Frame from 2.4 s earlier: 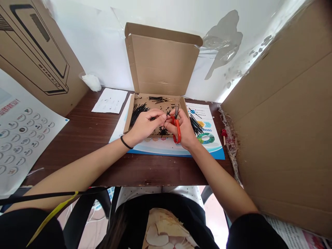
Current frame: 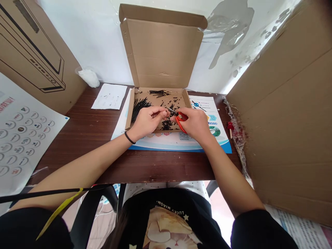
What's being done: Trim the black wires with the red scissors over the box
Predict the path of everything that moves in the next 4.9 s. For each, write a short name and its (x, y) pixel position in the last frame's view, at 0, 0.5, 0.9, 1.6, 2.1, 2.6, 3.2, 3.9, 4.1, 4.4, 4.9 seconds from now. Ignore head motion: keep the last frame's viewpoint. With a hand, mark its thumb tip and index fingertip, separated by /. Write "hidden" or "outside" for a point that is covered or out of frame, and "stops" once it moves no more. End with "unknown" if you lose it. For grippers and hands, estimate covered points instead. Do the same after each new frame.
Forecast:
short black wire: (159, 113) (159, 114) (159, 113) (158, 113) (158, 114) (159, 113) (158, 113) (154, 107) (155, 107) (157, 108) (157, 113)
left hand: (171, 112)/(170, 115) (170, 113)/(170, 116) (171, 112)/(170, 115) (169, 112)/(168, 113) (170, 113)/(169, 113) (168, 112)/(170, 113) (168, 113)/(172, 114) (161, 100)/(162, 105) (157, 98)/(158, 104) (159, 100)/(159, 107) (162, 102)/(162, 108)

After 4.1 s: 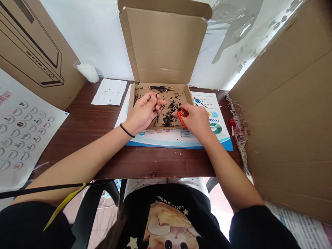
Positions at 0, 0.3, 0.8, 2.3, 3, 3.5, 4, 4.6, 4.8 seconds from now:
red-handled scissors: (181, 113) (181, 114) (181, 114) (179, 114) (179, 114) (180, 113) (178, 116) (186, 110) (187, 110)
short black wire: (156, 102) (157, 104) (158, 109) (160, 107) (159, 107) (158, 109) (158, 107) (164, 109) (165, 110)
left hand: (158, 94)/(159, 100) (160, 95)/(160, 102) (163, 97)/(162, 103) (171, 105)/(167, 107) (169, 104)/(166, 106) (170, 105)/(167, 108) (170, 105)/(166, 107) (174, 110)/(172, 114) (175, 111)/(173, 114)
right hand: (173, 112)/(181, 117) (174, 112)/(179, 115) (174, 112)/(179, 114) (170, 114)/(179, 119) (170, 112)/(176, 116) (174, 111)/(178, 114) (168, 115)/(175, 118) (171, 108)/(176, 103) (174, 104)/(179, 104)

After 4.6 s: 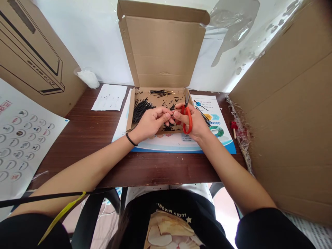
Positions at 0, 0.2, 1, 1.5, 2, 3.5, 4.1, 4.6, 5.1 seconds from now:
red-handled scissors: (187, 114) (188, 114) (179, 118) (178, 119) (179, 120) (178, 120) (183, 118) (186, 115) (196, 111)
short black wire: (165, 114) (166, 114) (161, 113) (160, 113) (160, 114) (159, 113) (160, 113) (163, 113) (158, 109)
left hand: (175, 115)/(173, 119) (176, 115)/(174, 118) (172, 112)/(170, 113) (172, 112)/(171, 113) (172, 113)/(171, 115) (171, 111)/(171, 116) (171, 110)/(171, 117) (175, 115)/(169, 108) (168, 109)/(165, 106)
right hand: (172, 113)/(176, 108) (175, 109)/(179, 108) (169, 120)/(172, 115) (170, 120)/(173, 117) (171, 119)/(176, 118) (169, 120)/(176, 122) (170, 117)/(178, 120) (171, 114)/(177, 109) (184, 105)/(190, 106)

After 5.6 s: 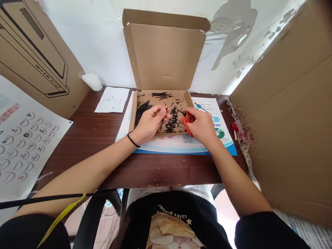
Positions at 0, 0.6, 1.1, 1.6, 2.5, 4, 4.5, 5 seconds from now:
short black wire: (161, 111) (164, 115) (163, 115) (163, 115) (163, 116) stops
left hand: (168, 107)/(168, 111) (173, 113)/(172, 117) (173, 112)/(172, 118) (173, 112)/(173, 117) (175, 114)/(174, 118) (176, 118)/(171, 116) stops
right hand: (178, 119)/(179, 114) (176, 121)/(176, 117) (176, 121)/(176, 117) (176, 122)/(178, 120) (175, 122)/(178, 120) (173, 123)/(181, 127) (174, 121)/(180, 124) (175, 124)/(179, 124)

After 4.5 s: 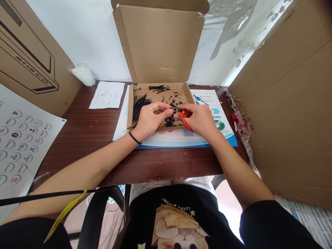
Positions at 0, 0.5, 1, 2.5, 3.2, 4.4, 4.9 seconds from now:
short black wire: (163, 111) (163, 111) (163, 111) (163, 106) (160, 109) (163, 112) (155, 109)
left hand: (176, 111)/(171, 109) (175, 109)/(171, 109) (176, 111)/(173, 111) (171, 105)/(166, 106) (169, 108)/(162, 114) (173, 110)/(170, 111) (167, 103)/(167, 108)
right hand: (173, 114)/(180, 117) (174, 117)/(179, 117) (176, 115)/(184, 119) (165, 119)/(169, 111) (171, 115)/(179, 106) (167, 121)/(171, 113) (172, 116)/(175, 112)

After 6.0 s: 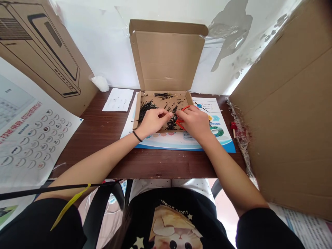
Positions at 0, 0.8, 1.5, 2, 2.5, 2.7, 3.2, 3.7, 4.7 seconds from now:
red-handled scissors: (181, 116) (187, 114) (182, 118) (183, 120) (187, 115) (180, 119) (184, 118) (185, 117) (179, 120)
short black wire: hidden hidden hidden (171, 117) (162, 110) (171, 112) (165, 118) (166, 112) (162, 111)
left hand: (173, 113)/(168, 121) (158, 110)/(160, 108) (158, 117)/(156, 120) (171, 117)/(171, 117) (171, 108)/(171, 108) (174, 108)/(173, 111) (173, 106)/(172, 110) (170, 105)/(170, 112) (174, 109)/(170, 113)
right hand: (181, 115)/(177, 116) (192, 113)/(186, 111) (185, 118)/(182, 115) (172, 113)/(174, 117) (172, 113)/(181, 108) (167, 120)/(176, 112) (171, 115)/(180, 114) (174, 116)/(178, 110) (172, 119)/(176, 118)

